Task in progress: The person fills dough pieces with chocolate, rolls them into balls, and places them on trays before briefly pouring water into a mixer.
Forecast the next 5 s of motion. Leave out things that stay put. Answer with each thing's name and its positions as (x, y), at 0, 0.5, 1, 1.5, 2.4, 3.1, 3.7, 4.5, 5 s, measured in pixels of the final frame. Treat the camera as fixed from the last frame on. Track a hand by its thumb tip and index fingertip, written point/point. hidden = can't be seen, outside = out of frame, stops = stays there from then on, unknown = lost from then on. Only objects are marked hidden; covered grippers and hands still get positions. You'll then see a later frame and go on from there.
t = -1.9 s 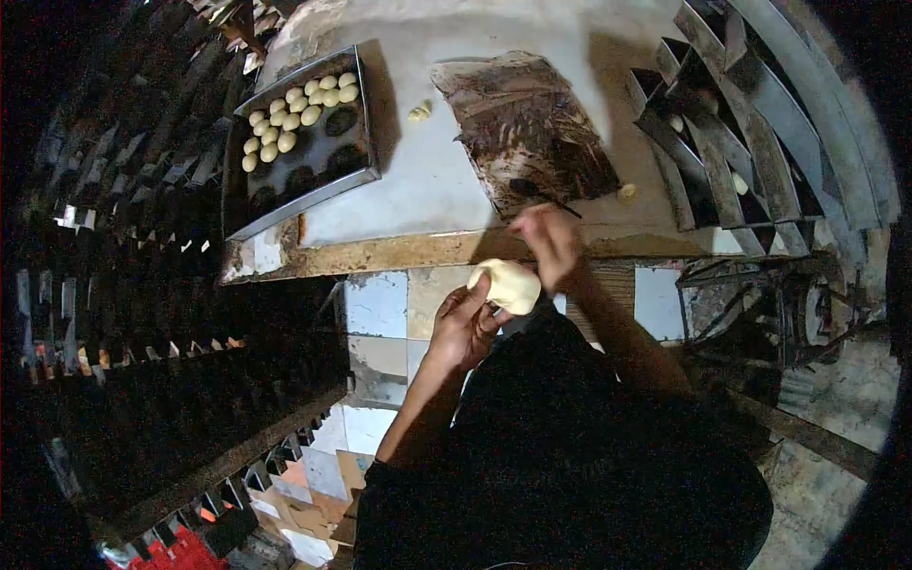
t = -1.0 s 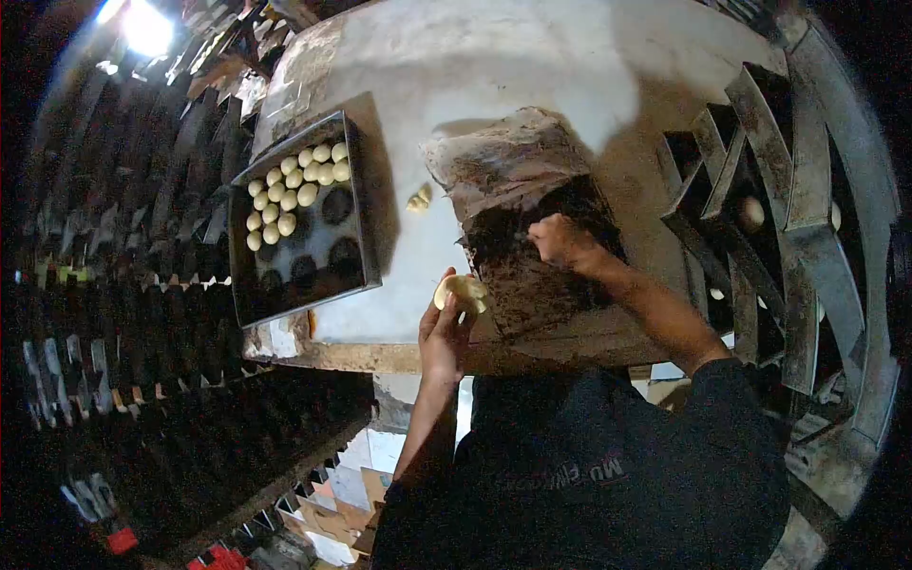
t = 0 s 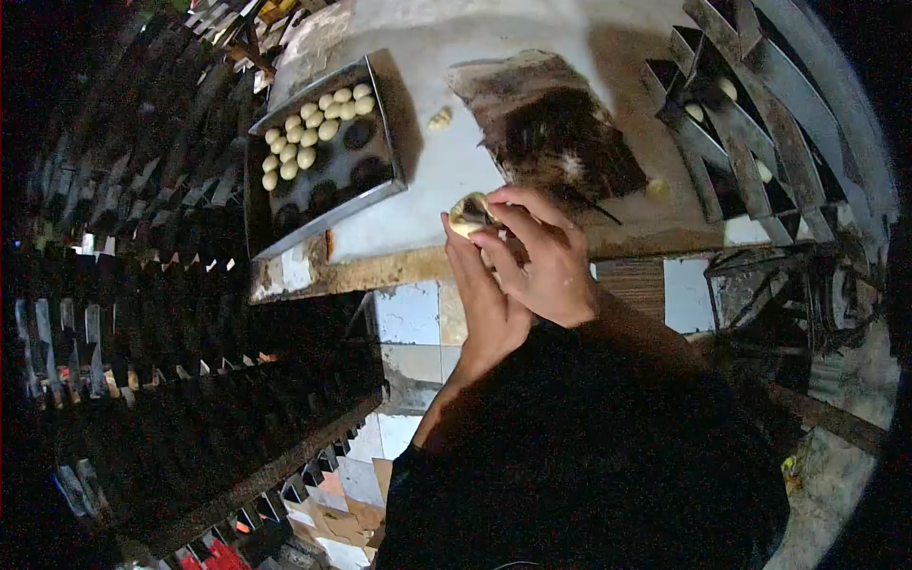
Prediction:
pale dough ball: (472, 215) (444, 404) (653, 292) (656, 344) (869, 234) hidden hidden hidden hidden
pale dough ball: (365, 104) (365, 104) (365, 104) (365, 104) hidden hidden (363, 100) (717, 112) (528, 290)
left hand: (513, 256)/(456, 215) (472, 424)/(467, 369) (675, 314)/(636, 239) (690, 380)/(631, 284) (873, 282)/(873, 233) (818, 199)/(819, 152) (368, 107)/(359, 123) (672, 150)/(639, 121) (504, 277)/(519, 270)
right hand: (485, 236)/(494, 206) (489, 392)/(491, 379) (649, 336)/(675, 302) (648, 379)/(687, 354) (866, 264)/(875, 237) unknown

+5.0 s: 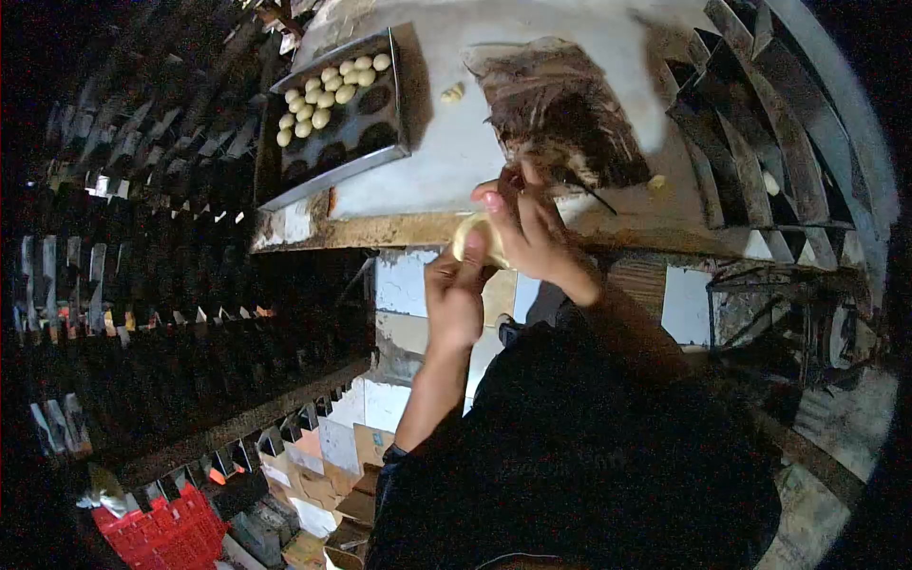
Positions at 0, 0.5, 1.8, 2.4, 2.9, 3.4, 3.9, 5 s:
pale dough ball: (482, 241) (517, 233) (496, 150) (392, 283) (456, 322) (759, 225) (861, 213) hidden
dark chocolate-coated spoon: (590, 191) (606, 172) (574, 184) (582, 190) stops
left hand: (474, 236)/(493, 233) (492, 219)/(508, 227) (479, 140)/(495, 135) (383, 318)/(382, 252) (502, 326)/(441, 271) (823, 266)/(801, 171) (877, 207)/(871, 210) (365, 112)/(356, 114)
right hand: (492, 198)/(481, 199) (603, 203)/(602, 184) (582, 181)/(581, 167) (404, 293)/(389, 255) (463, 348)/(458, 317) (785, 250)/(806, 242) unknown

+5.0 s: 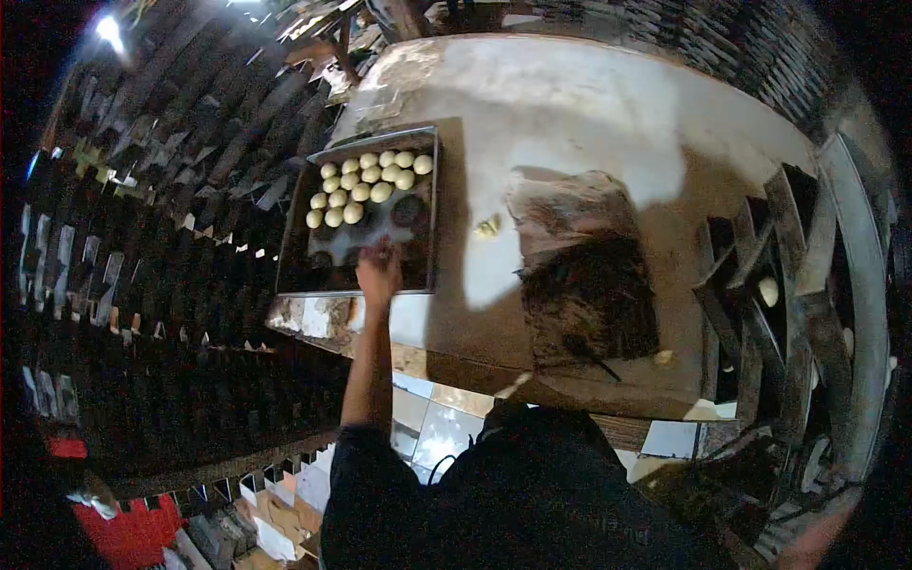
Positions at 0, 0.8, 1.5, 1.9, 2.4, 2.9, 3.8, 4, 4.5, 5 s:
pale dough ball: (380, 191) (635, 364) (493, 456) (497, 448) (477, 343) (548, 304) (401, 497) (405, 529) (562, 560) (772, 534)
dark chocolate-coated spoon: (589, 356) (589, 356) (589, 356) (589, 356) (611, 275) (570, 302) (592, 357) stops
left hand: (397, 246)/(388, 243) (641, 401)/(623, 315) (509, 476)/(513, 455) (477, 438)/(496, 431) (469, 339)/(477, 319) (535, 295)/(548, 290) (396, 522)/(392, 443) (413, 546)/(408, 515) (525, 564)/(571, 544) (788, 551)/(811, 514)
right hand: (789, 241)/(805, 216) (630, 396)/(634, 363) (509, 433)/(507, 420) (560, 389)/(572, 373) (610, 283)/(612, 278) (588, 320)/(582, 294) (418, 508)/(416, 502) (416, 544)/(425, 522) (584, 557)/(605, 548) (774, 529)/(793, 521)

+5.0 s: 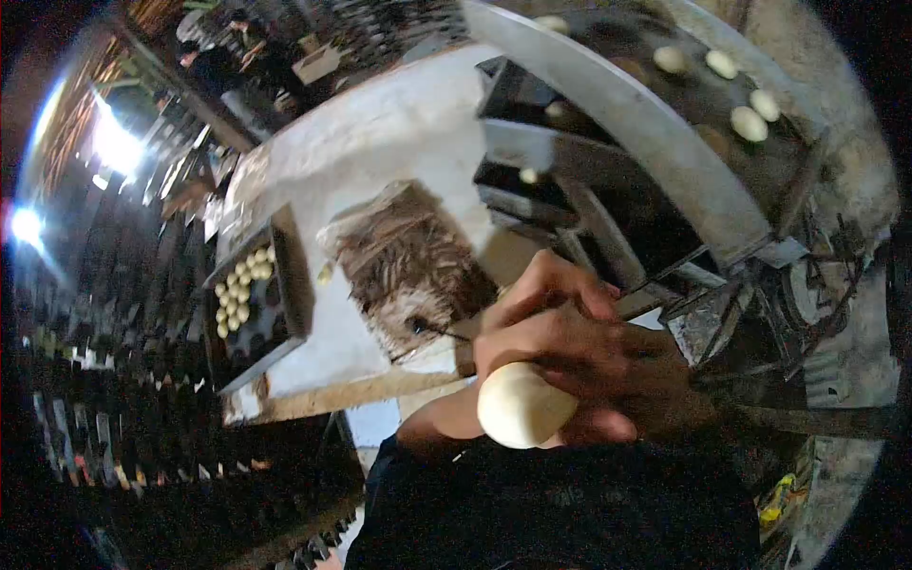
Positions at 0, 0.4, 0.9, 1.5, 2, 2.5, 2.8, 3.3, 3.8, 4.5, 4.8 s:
pale dough ball: (524, 405) (655, 304) (610, 30) hidden hidden hidden hidden hidden hidden hidden hidden
pale dough ball: (505, 295) (505, 295) (505, 295) (507, 294) (443, 424) (313, 518) (330, 428) (322, 343) (313, 339) (352, 309) (335, 337)
dark chocolate-coated spoon: (433, 329) (433, 329) (433, 329) (433, 329) (433, 329) (433, 329) (433, 329) (420, 308) (390, 262) (393, 313) (426, 329)
left hand: (630, 426)/(607, 348) (716, 297)/(717, 257) (535, 282)/(459, 232) (514, 299)/(507, 309) (457, 456)/(428, 424) (332, 512)/(321, 476) (346, 425)/(359, 416) (318, 351)/(332, 339) (314, 348)/(322, 340) (341, 316)/(361, 312) (327, 344)/(341, 332)
right hand: (581, 399)/(581, 373) (666, 348)/(679, 300) (596, 17)/(598, 7) (794, 421)/(808, 342) (455, 429)/(461, 399) (322, 493)/(322, 481) (340, 399)/(347, 389) (423, 329)/(418, 316) (395, 264)/(386, 261) (411, 316)/(379, 299) (403, 330)/(393, 318)

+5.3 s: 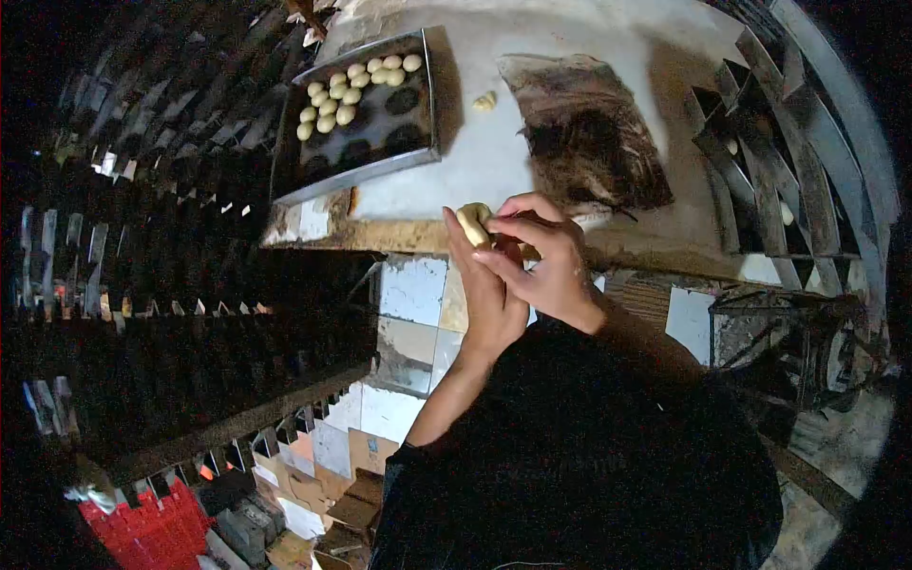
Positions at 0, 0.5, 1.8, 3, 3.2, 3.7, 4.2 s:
pale dough ball: (475, 224) (440, 411) (872, 263) hidden hidden hidden hidden
left hand: (504, 248)/(458, 211) (457, 423)/(442, 393) (869, 266)/(862, 260) (686, 317)/(672, 301) (496, 495)/(464, 484) (264, 528)/(249, 530) (117, 457)/(109, 485)
right hand: (495, 244)/(499, 221) (467, 417)/(466, 377) unknown

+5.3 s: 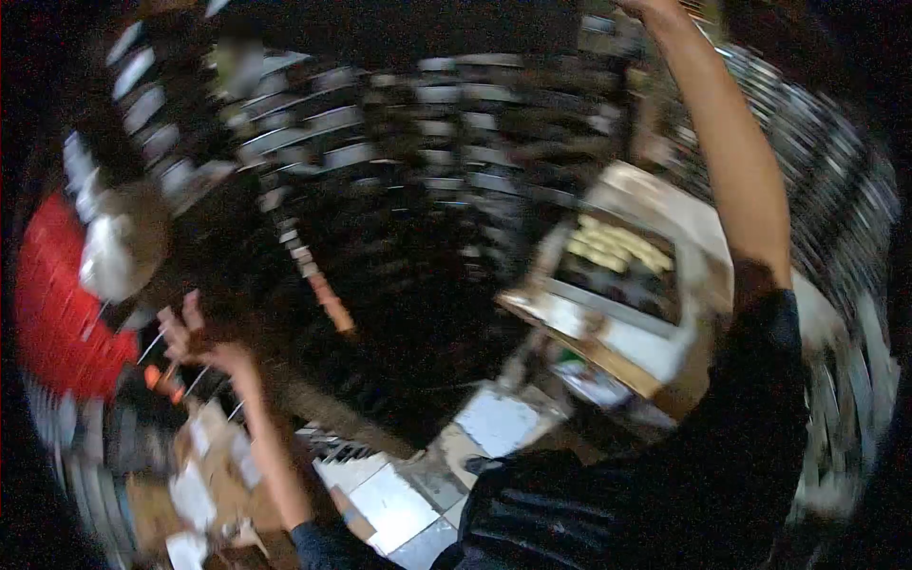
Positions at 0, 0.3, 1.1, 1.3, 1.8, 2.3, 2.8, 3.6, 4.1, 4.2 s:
pale dough ball: (652, 264) (652, 264) (652, 264) (652, 264) (652, 264) (729, 269) (802, 351) (722, 423) (722, 367) (725, 359)
dark chocolate-coated spoon: (735, 413) (735, 413) (735, 413) (735, 413) (735, 413) (735, 413) (735, 413) (735, 413) (723, 393) (722, 383)
empty metal baking tray: (442, 26) hidden hidden hidden hidden (878, 374) stops
left hand: (223, 294)/(186, 292) (236, 279)/(206, 276) (621, 234)/(608, 218) (753, 253)/(750, 237) (684, 276)/(678, 274) (730, 277)/(726, 260) (804, 356)/(800, 342) (717, 410)/(718, 416) (723, 363)/(719, 366) (727, 355)/(722, 358)

